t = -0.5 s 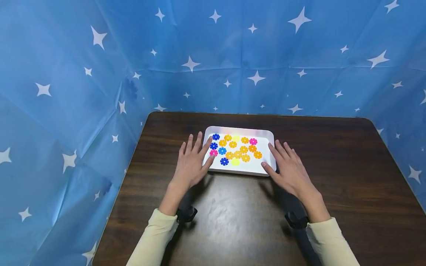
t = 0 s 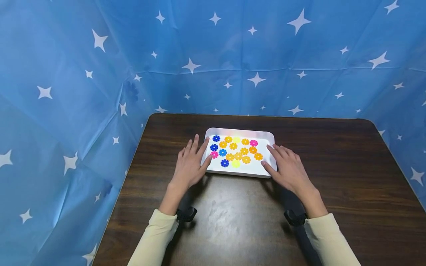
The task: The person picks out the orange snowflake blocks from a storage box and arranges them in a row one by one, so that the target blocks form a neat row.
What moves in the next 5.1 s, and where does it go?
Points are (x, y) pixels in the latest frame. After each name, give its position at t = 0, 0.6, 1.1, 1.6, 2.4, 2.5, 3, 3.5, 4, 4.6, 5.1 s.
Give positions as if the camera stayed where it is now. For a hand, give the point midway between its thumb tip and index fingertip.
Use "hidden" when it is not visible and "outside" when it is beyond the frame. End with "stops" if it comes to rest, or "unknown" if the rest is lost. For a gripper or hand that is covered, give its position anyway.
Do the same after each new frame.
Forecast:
orange snowflake block: (258, 157) (258, 157) (258, 157) (250, 160) (251, 155) (254, 153) (274, 145) (271, 149) stops
left hand: (205, 147) (199, 147) (201, 150) (193, 154) stops
right hand: (257, 154) (252, 156) (250, 157) (243, 159) (244, 155) (247, 153) (264, 144) (263, 146) (261, 147) (263, 143) (252, 145)

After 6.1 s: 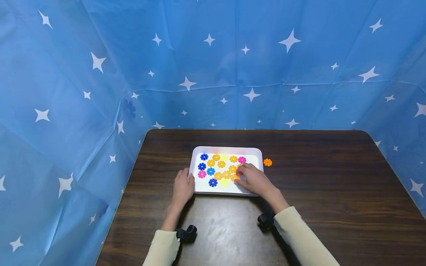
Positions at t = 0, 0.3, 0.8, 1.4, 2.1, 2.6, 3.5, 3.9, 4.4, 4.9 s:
orange snowflake block: (235, 178) (235, 177) (235, 176) (239, 172) (254, 160) (268, 155) (276, 160) stops
right hand: (230, 176) (229, 176) (229, 175) (232, 170) (246, 161) (260, 154) (268, 158) (269, 160) (269, 159) (268, 156)

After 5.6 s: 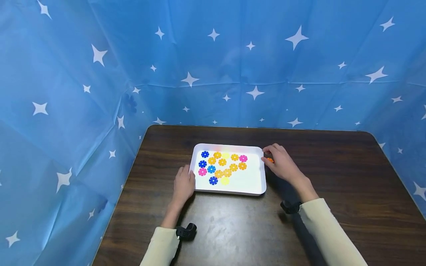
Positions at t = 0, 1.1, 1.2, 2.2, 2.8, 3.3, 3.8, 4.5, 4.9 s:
orange snowflake block: (242, 166) (242, 166) (242, 166) (242, 166) (245, 163) (251, 162) (265, 157) (281, 158) (287, 159)
right hand: (254, 155) (236, 163) (236, 164) (236, 165) (238, 163) (243, 162) (256, 157) (272, 156) (277, 157)

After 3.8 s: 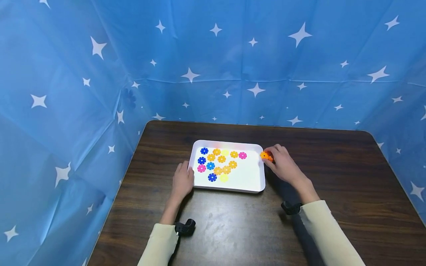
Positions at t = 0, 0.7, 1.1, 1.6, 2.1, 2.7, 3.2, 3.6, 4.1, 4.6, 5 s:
orange snowflake block: (264, 155) (281, 156) (286, 157) stops
right hand: (256, 155) (271, 154) (277, 155) (278, 157) (278, 157) (278, 157) (274, 155) (267, 153) (253, 153) (240, 156) (233, 160)

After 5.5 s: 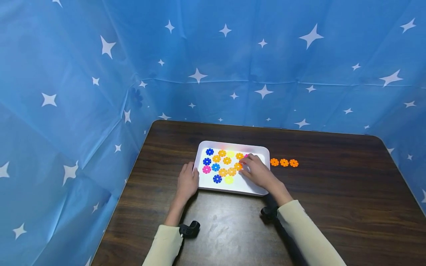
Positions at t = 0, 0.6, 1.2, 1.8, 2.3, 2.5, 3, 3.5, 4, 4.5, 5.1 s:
orange snowflake block: (238, 166) (239, 167) (240, 165) (245, 161) (253, 159) (258, 157) (274, 157) (287, 159) (295, 160) (302, 161) (304, 163)
right hand: (233, 165) (232, 165) (233, 164) (238, 161) (246, 158) (251, 157) (266, 156) (278, 156) (286, 158) (292, 160) (293, 161)

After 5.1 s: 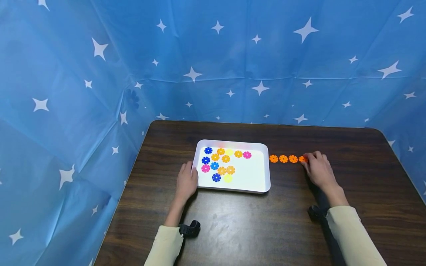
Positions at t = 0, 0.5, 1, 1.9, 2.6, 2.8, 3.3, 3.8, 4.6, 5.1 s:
right hand: (292, 157) (292, 157) (286, 155) (264, 154) (246, 158) (242, 160) (233, 164) (228, 167) stops

